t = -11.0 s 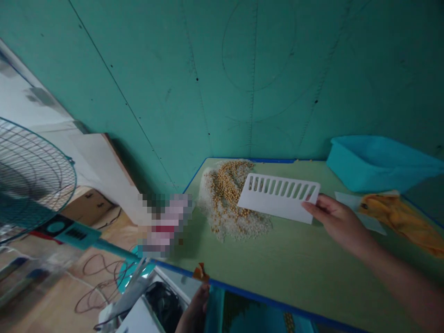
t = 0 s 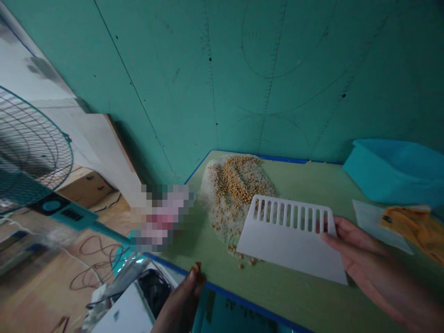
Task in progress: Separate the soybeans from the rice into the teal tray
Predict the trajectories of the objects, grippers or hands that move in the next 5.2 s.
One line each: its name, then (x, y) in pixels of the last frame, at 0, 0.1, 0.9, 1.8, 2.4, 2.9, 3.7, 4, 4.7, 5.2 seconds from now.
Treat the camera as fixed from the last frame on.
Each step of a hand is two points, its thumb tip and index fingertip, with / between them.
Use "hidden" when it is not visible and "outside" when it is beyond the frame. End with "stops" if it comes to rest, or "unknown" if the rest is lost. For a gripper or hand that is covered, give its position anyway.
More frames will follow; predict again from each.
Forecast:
white slotted plastic scraper: (291, 237) (292, 235) (296, 234) (293, 236) (289, 241) (287, 245) (283, 261) (279, 276) (292, 229) (286, 237)
teal tray with soybeans: hidden (232, 316) (214, 303) (221, 309) (223, 315) (223, 317) (234, 324) (215, 320) (248, 328) outside
small cluster of soybeans: (243, 258) (245, 256) (245, 256) (245, 256) (242, 263) (241, 271) (245, 298) hidden hidden hidden
right hand: (317, 232)/(314, 216) (317, 231)/(316, 216) (320, 224)/(319, 217) (315, 225)/(314, 215) (311, 229)/(309, 222) (309, 233)/(306, 225) (304, 241)/(304, 240) (306, 258)/(296, 249) (317, 226)/(319, 216) (312, 234)/(311, 221)

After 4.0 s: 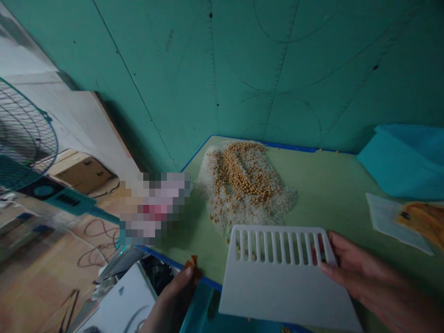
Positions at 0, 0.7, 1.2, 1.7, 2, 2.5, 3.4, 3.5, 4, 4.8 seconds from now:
white slotted plastic scraper: (284, 277) (301, 225) (294, 233) (296, 235) (293, 239) (288, 259) (349, 284) (353, 290) (343, 296) (331, 299)
teal tray with soybeans: (212, 314) (246, 323) (247, 329) outside outside outside outside outside outside outside
small cluster of soybeans: hidden (244, 249) (243, 252) (246, 256) (247, 263) (243, 288) (245, 289) (245, 289) (244, 289) (231, 283)
right hand: (319, 260)/(304, 247) (333, 224)/(334, 212) (326, 233)/(325, 217) (327, 232)/(324, 218) (326, 236)/(323, 223) (329, 252)/(323, 239) (406, 299)/(402, 278) (413, 307)/(408, 283) (404, 312)/(391, 282) (397, 317)/(377, 280)

